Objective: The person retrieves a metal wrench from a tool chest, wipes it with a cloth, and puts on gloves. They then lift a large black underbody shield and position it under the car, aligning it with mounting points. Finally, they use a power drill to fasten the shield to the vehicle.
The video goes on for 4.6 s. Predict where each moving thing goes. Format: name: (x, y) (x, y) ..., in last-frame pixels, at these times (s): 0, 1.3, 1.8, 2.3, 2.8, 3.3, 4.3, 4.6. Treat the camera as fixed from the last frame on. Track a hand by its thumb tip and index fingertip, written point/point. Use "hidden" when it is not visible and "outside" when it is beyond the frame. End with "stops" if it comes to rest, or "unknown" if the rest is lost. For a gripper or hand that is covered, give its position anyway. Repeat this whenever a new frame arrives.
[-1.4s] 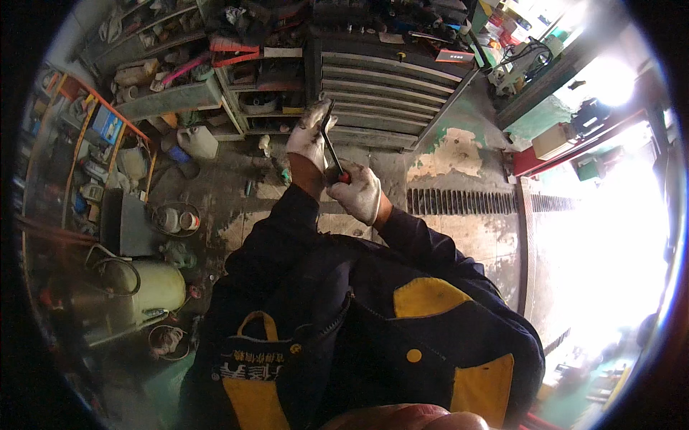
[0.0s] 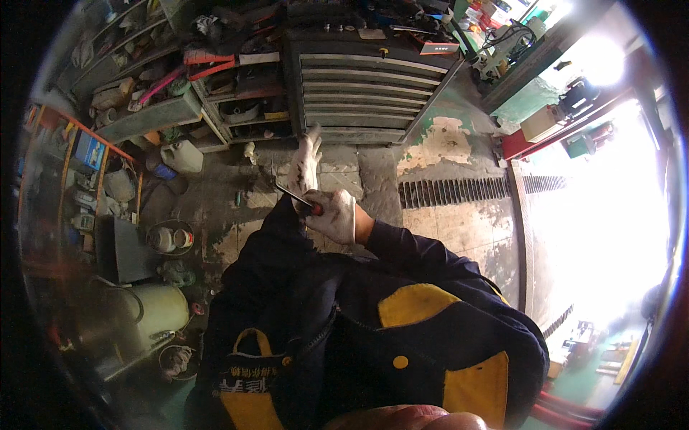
screwdriver with red and black handle: (303, 201) (434, 25) hidden hidden hidden hidden hidden hidden
left hand: (303, 145)/(311, 128) (263, 123)/(287, 120) (320, 151)/(323, 155) (326, 211)/(325, 212) (340, 277)/(338, 273) (394, 381)/(395, 377) outside outside
right hand: (308, 221)/(304, 202) (461, 88)/(464, 71) (420, 240)/(429, 254) (371, 371)/(389, 385) outside/(319, 428) outside outside outside

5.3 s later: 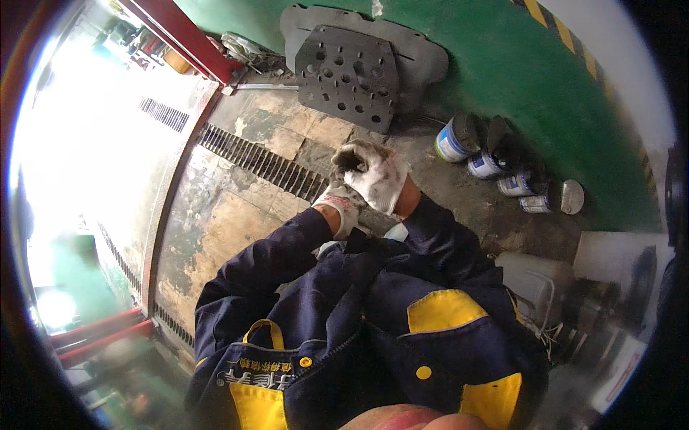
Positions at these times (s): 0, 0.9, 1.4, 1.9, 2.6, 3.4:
left hand: (355, 222)/(356, 208) (256, 228)/(255, 212) (284, 305)/(292, 298) (339, 382)/(348, 382) (367, 392)/(367, 388) outside
right hand: (342, 175)/(335, 161) (254, 214)/(244, 215) (297, 364)/(291, 370) (256, 416)/(263, 410) outside outside

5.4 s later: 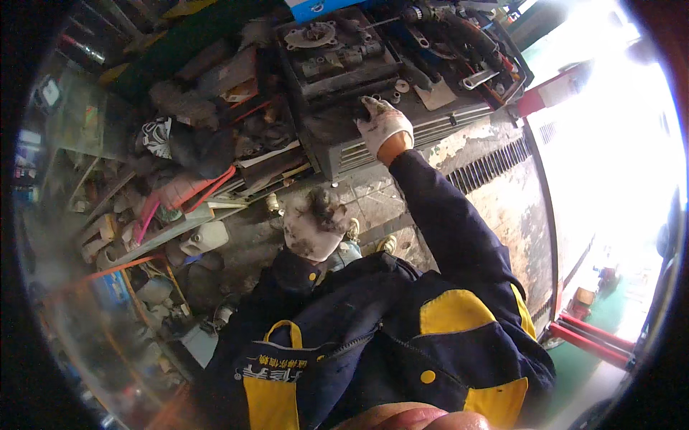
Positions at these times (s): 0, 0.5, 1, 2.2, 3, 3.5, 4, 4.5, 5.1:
black perforated underbody shield: (503, 395) (503, 395) (503, 395) (503, 395) (503, 395) (504, 398) (498, 394) (500, 389) (500, 380)
left hand: (301, 196)/(318, 197) (372, 218)/(382, 217) (503, 347)/(490, 354) (520, 408)/(514, 407) (532, 403)/(528, 402) (527, 402)/(524, 402) (522, 400)/(518, 397) (523, 393)/(523, 393) (526, 382)/(525, 382)
right hand: (362, 122)/(368, 100) (425, 214)/(428, 201) (490, 353)/(497, 351) (473, 429)/(471, 428) outside/(505, 428) (498, 420)/(497, 419) (495, 418)/(487, 418) (503, 412)/(503, 408) (504, 399)/(504, 398)

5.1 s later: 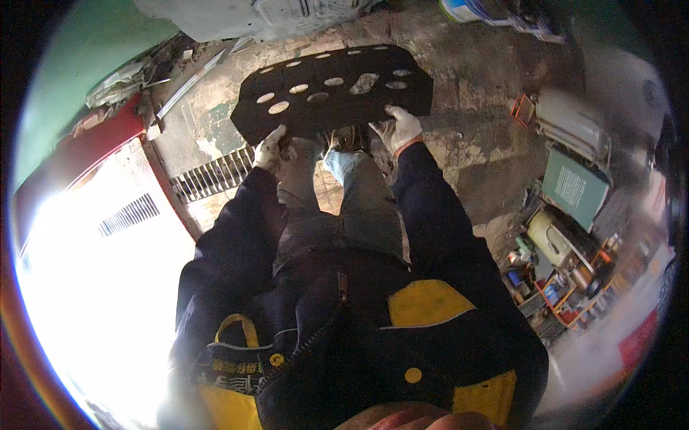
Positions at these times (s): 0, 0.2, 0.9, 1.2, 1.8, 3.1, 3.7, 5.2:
black perforated underbody shield: (332, 91) (328, 130) (302, 227) (342, 259) (475, 373) (508, 413) outside outside
left hand: (282, 127)/(287, 131) (259, 172)/(268, 168) (271, 284)/(274, 283) (323, 345)/(322, 344) (399, 423)/(398, 421) outside outside outside
right hand: (390, 107)/(386, 107) (372, 171)/(366, 169) (329, 305)/(327, 298) (340, 337)/(344, 334) outside outside outside outside

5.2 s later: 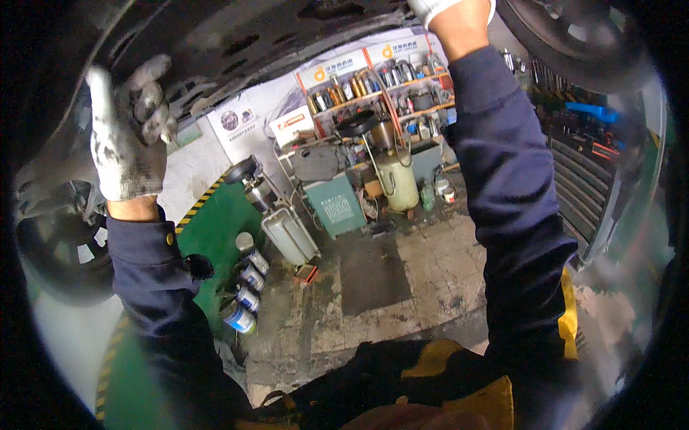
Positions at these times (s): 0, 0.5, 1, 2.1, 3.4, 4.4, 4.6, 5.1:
black perforated underbody shield: (264, 38) (272, 59) (309, 21) (225, 46) (199, 51) (231, 46) (133, 68) (133, 69)
left hand: (95, 73)/(161, 64) (134, 8)/(176, 26) (107, 38)/(187, 50) (89, 44)/(123, 57) unknown
right hand: outside outside (203, 91)/(205, 50) (161, 95)/(161, 95) (258, 42)/(251, 55) (303, 59)/(301, 58) (296, 55)/(299, 53) (295, 51)/(298, 49)

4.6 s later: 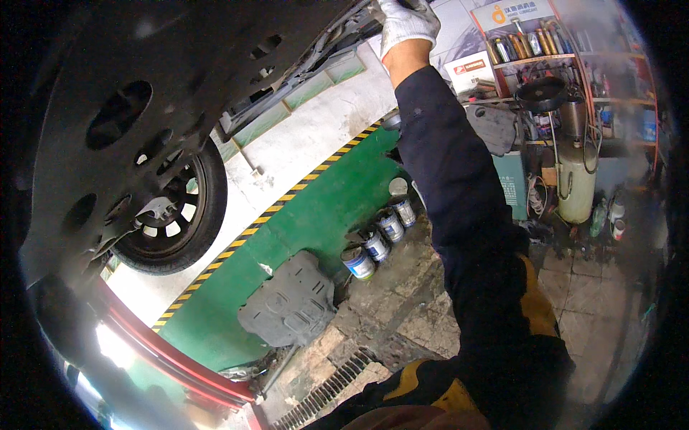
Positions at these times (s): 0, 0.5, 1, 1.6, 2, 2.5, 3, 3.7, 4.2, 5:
left hand: (59, 296)/(48, 275) (57, 298)/(50, 286) (56, 298)/(46, 279) (61, 298)/(50, 281) (60, 295)/(49, 280) (59, 291)/(50, 274) (61, 298)/(51, 281) (67, 307)/(56, 291) (66, 306)/(54, 289) (73, 301)/(56, 284)

